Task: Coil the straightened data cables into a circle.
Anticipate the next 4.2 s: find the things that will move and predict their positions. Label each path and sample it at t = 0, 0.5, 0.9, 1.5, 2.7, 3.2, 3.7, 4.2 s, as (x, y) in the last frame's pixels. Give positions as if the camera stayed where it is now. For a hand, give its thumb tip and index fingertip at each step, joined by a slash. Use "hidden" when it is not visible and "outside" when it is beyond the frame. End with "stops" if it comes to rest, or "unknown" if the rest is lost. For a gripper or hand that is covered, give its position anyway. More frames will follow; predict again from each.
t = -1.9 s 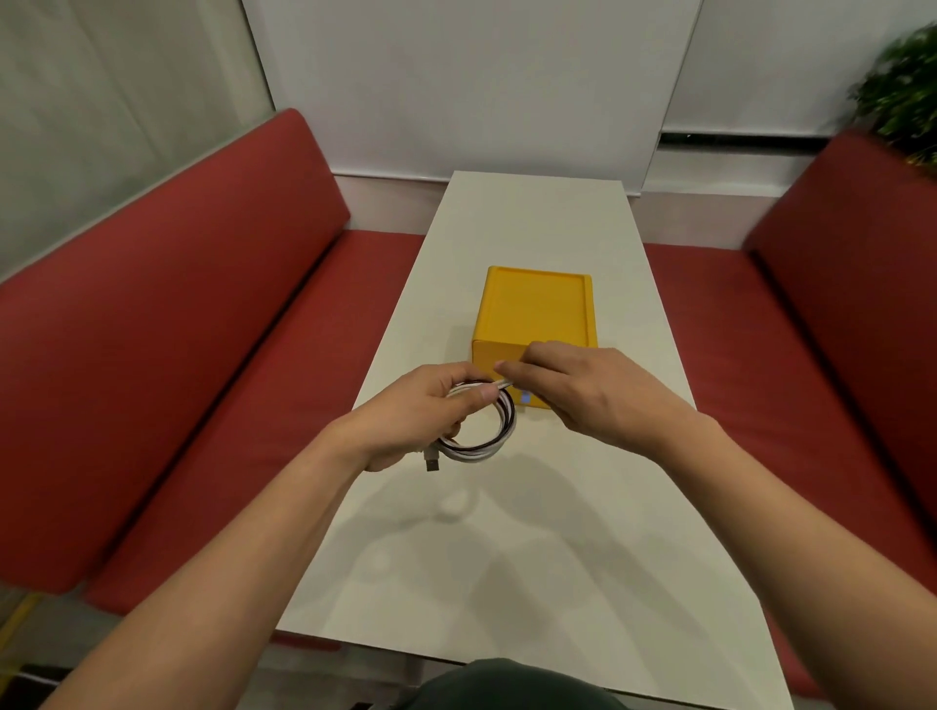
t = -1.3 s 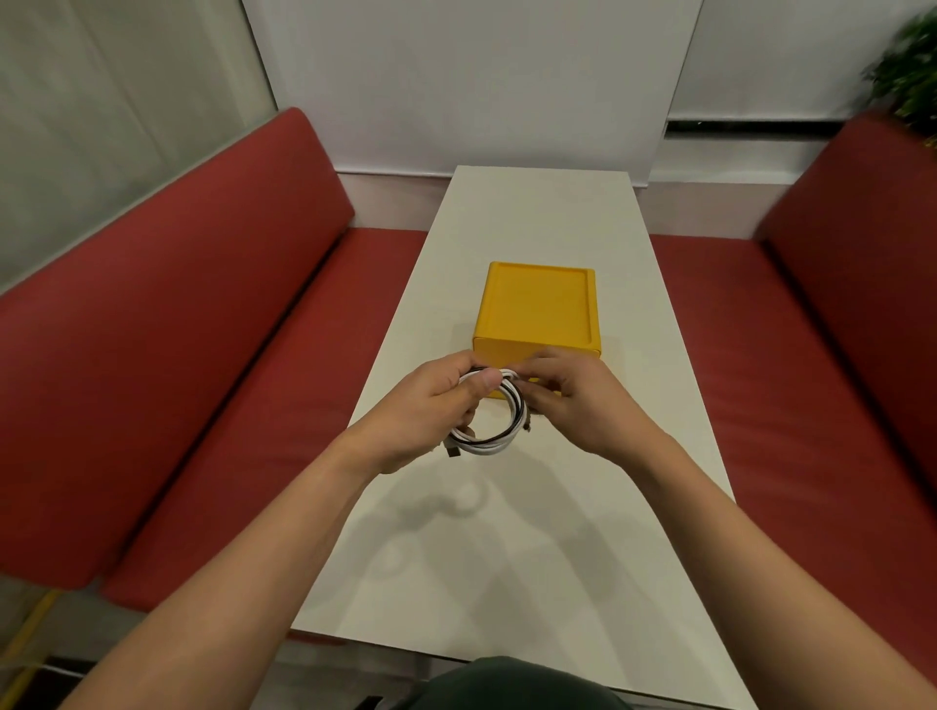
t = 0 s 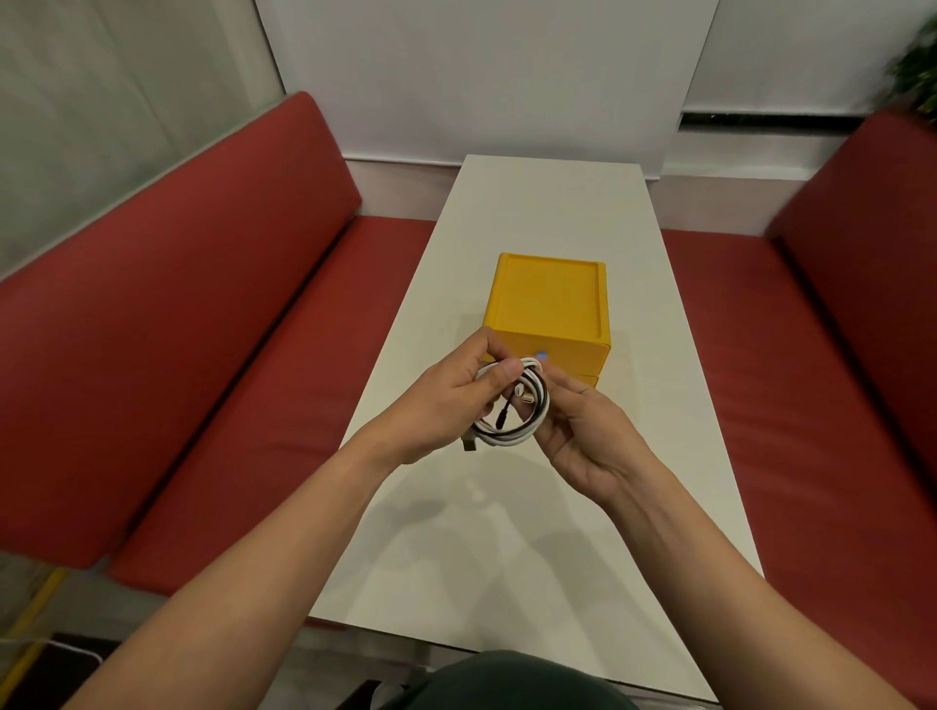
coiled black and white data cables: (509, 401) (504, 408) (515, 411) (517, 389) (505, 385) (497, 375) (508, 379) (489, 373)
left hand: (520, 358)/(512, 372) (512, 360)/(506, 375) (525, 366)/(518, 379) (524, 340)/(521, 353) (516, 349)/(506, 354) (504, 341)/(497, 343) (515, 348)/(511, 352) (494, 338)/(493, 336)
right hand: (530, 375)/(510, 363) (519, 389)/(499, 373) (528, 390)/(508, 379) (542, 385)/(515, 365) (482, 388)/(477, 376) (497, 375)/(498, 354) (514, 370)/(499, 363) (470, 393)/(480, 340)

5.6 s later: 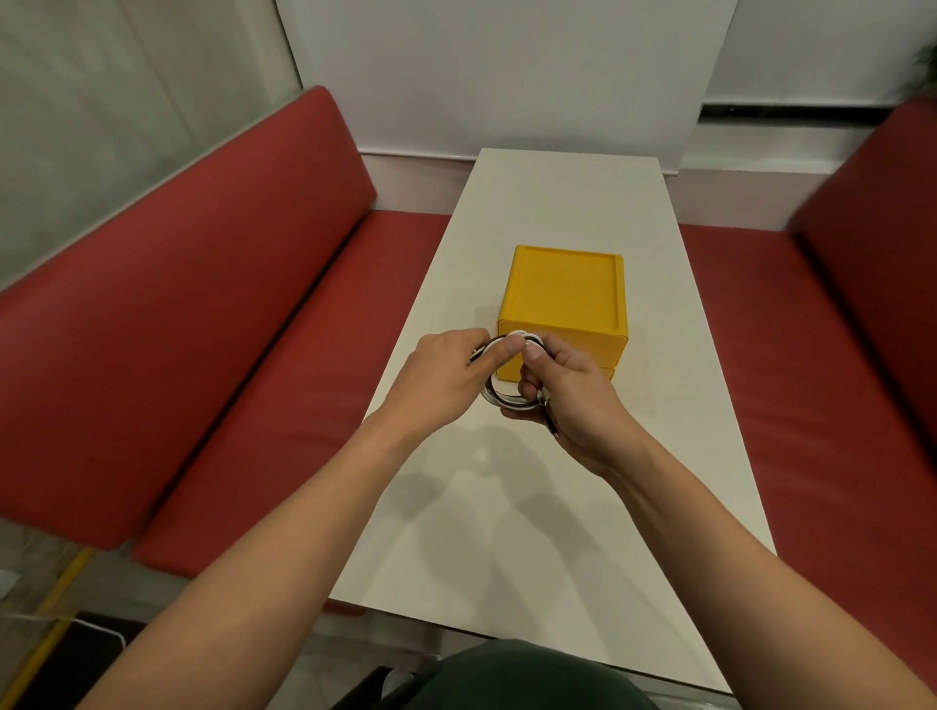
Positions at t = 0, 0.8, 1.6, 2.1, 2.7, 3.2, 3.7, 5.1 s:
left hand: (521, 332)/(481, 373) (483, 356)/(499, 359) (472, 375)/(510, 368) (507, 365)/(514, 356) (509, 364)/(515, 348) (506, 384)/(519, 369) (511, 390)/(517, 372) (528, 373)/(524, 353)
right hand: (526, 346)/(499, 340) (531, 348)/(507, 347) (528, 347)/(505, 352) (535, 339)/(506, 341) (539, 338)/(508, 337) (533, 353)/(509, 354) (531, 350)/(506, 352) (518, 369)/(512, 334)

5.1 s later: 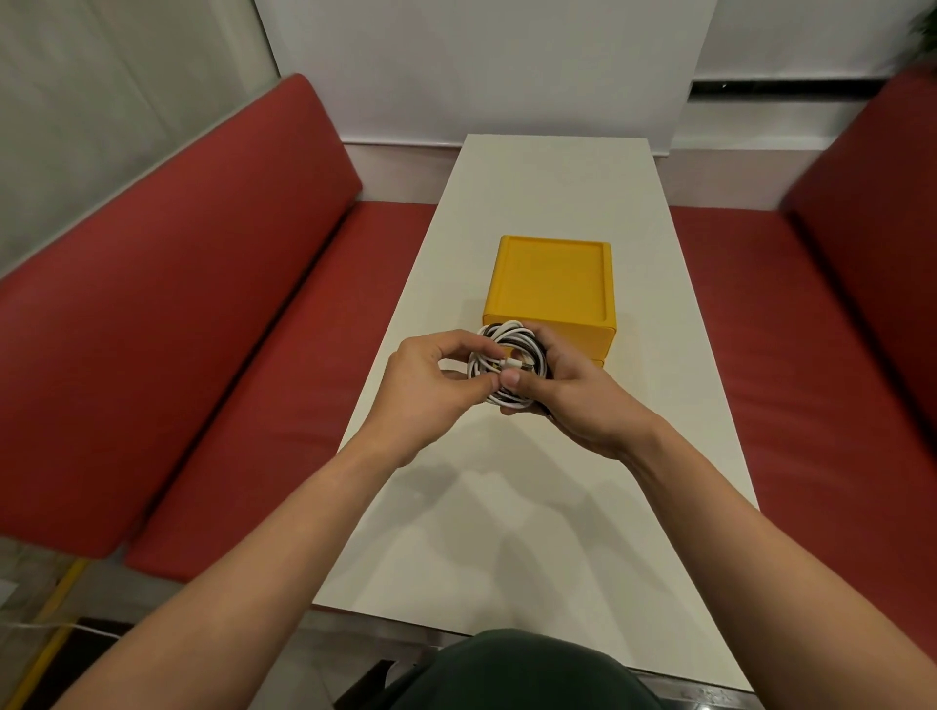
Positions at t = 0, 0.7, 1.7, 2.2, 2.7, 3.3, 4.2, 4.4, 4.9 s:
coiled black and white data cables: (507, 365) (501, 359) (506, 367) (511, 356) (515, 348) (518, 347) (512, 357) (511, 361) (511, 413)
left hand: (510, 373)/(505, 353) (508, 373)/(513, 345) (508, 383)/(509, 358) (511, 370)/(511, 344) (509, 353)/(513, 334) (513, 353)/(517, 332) (513, 369)/(478, 326) (514, 377)/(507, 337) (518, 423)/(504, 374)
right hand: (500, 369)/(494, 332) (495, 362)/(486, 334) (502, 362)/(525, 323) (528, 398)/(525, 367) (525, 364)/(532, 343) (524, 365)/(525, 353) (526, 386)/(549, 321) (525, 385)/(543, 323) (525, 429)/(533, 379)

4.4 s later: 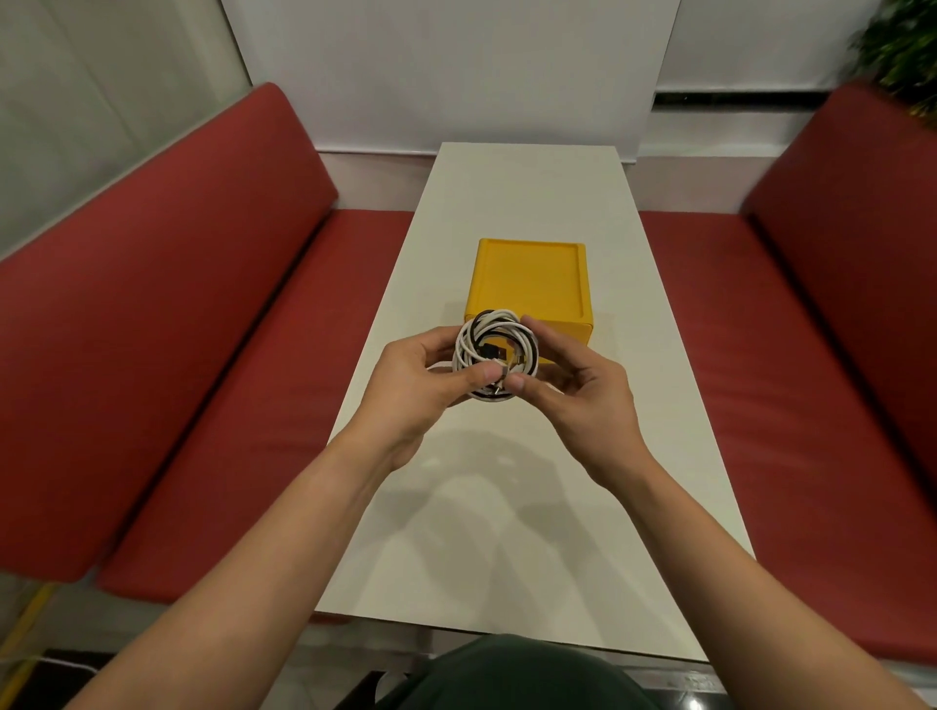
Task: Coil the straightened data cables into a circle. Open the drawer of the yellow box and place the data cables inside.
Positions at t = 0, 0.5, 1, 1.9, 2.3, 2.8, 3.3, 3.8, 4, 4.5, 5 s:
coiled black and white data cables: (495, 354) (496, 406) (519, 489) (519, 498) (522, 496) (523, 501) (522, 511) stops
left hand: (498, 369)/(489, 332) (502, 416)/(488, 370) (524, 493)/(510, 462) (519, 501)/(507, 490) (513, 497)/(515, 497) (524, 495)/(521, 500) (517, 510)/(519, 509) (500, 463)/(501, 472) (476, 416)/(478, 411) (489, 325)/(482, 296) (492, 318)/(490, 297)
right hand: (509, 378)/(524, 317) (510, 421)/(516, 373) (523, 498)/(529, 466) (528, 519)/(531, 477) (531, 527)/(539, 508) (535, 527)/(532, 505) (542, 536)/(533, 506) (545, 548)/(537, 488) (547, 482)/(550, 449) (523, 367)/(539, 372) (531, 363)/(522, 381)

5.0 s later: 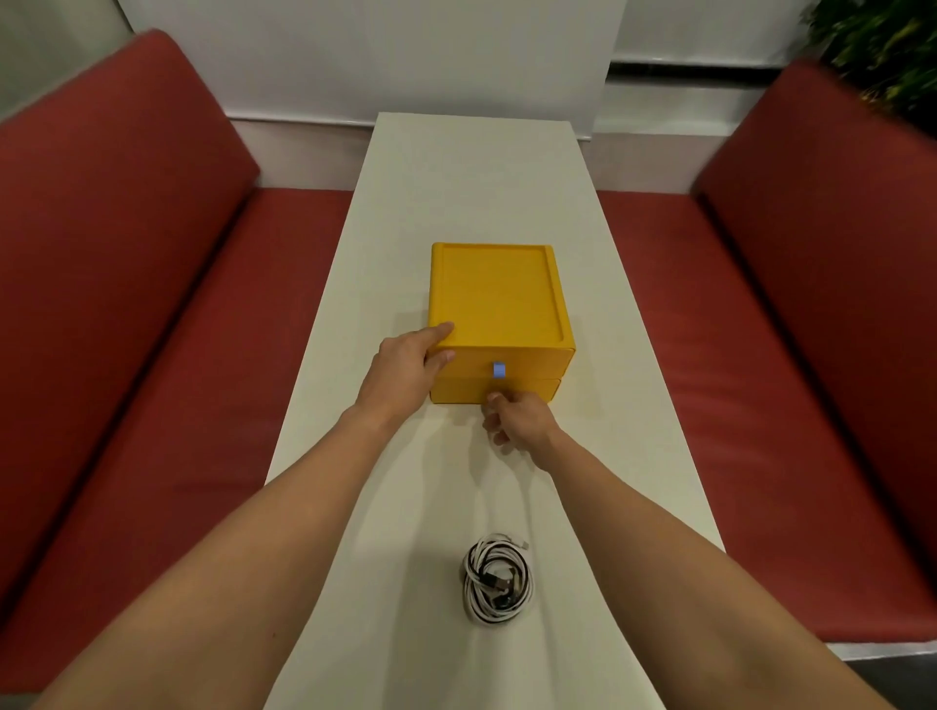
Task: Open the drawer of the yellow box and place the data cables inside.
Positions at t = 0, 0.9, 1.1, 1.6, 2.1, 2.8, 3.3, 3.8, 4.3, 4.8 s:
coiled black and white data cables: (496, 580) (496, 580) (496, 580) (496, 580) (496, 579) (505, 590) (514, 457) (497, 446) (500, 451) (499, 453)
yellow lower drawer with blue tab: (493, 391) (496, 446) stops
left hand: (451, 351)/(447, 323) (451, 348)/(447, 320) (452, 350)/(446, 309) (446, 546)/(437, 539) (490, 593)/(472, 541) (493, 610)/(481, 551) (498, 479)/(491, 417) (481, 452)/(477, 421) (484, 455)/(476, 436) (436, 311)/(421, 286)
right hand: (497, 394)/(488, 415) (501, 507)/(504, 539) (499, 503)/(497, 529) (517, 548)/(524, 539) (515, 560)/(516, 562) (528, 576)/(527, 579) (541, 443)/(539, 447) (519, 431)/(521, 440) (529, 437)/(529, 439) (562, 430)/(559, 424)

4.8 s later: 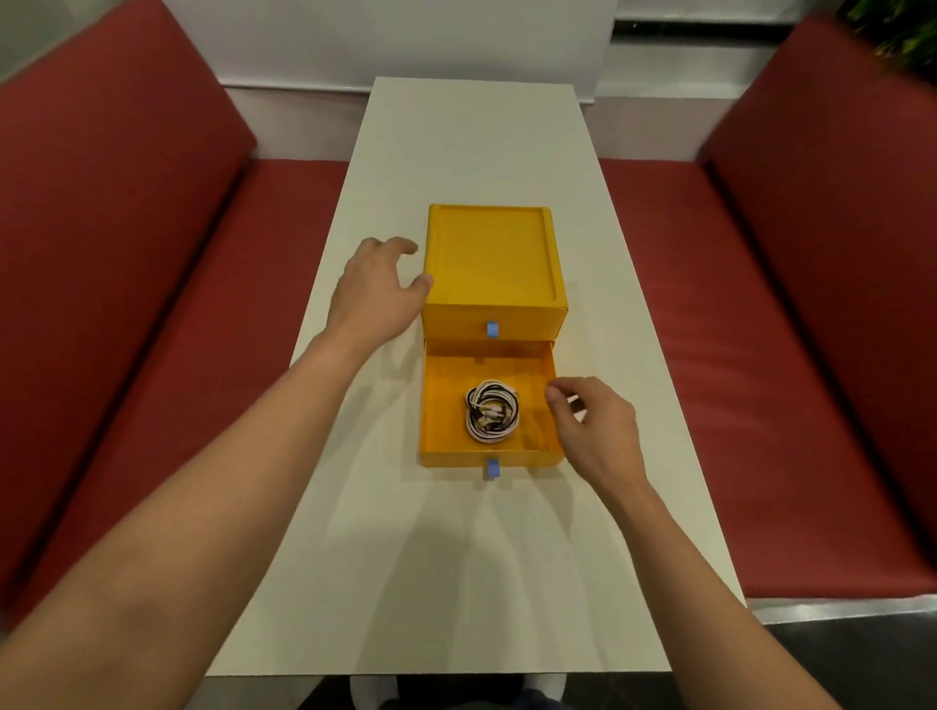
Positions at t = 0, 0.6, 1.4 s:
yellow lower drawer with blue tab: (490, 407) (493, 407) (489, 361)
right hand: (554, 386)/(552, 382) (534, 457)/(547, 424) (523, 359)/(557, 323)

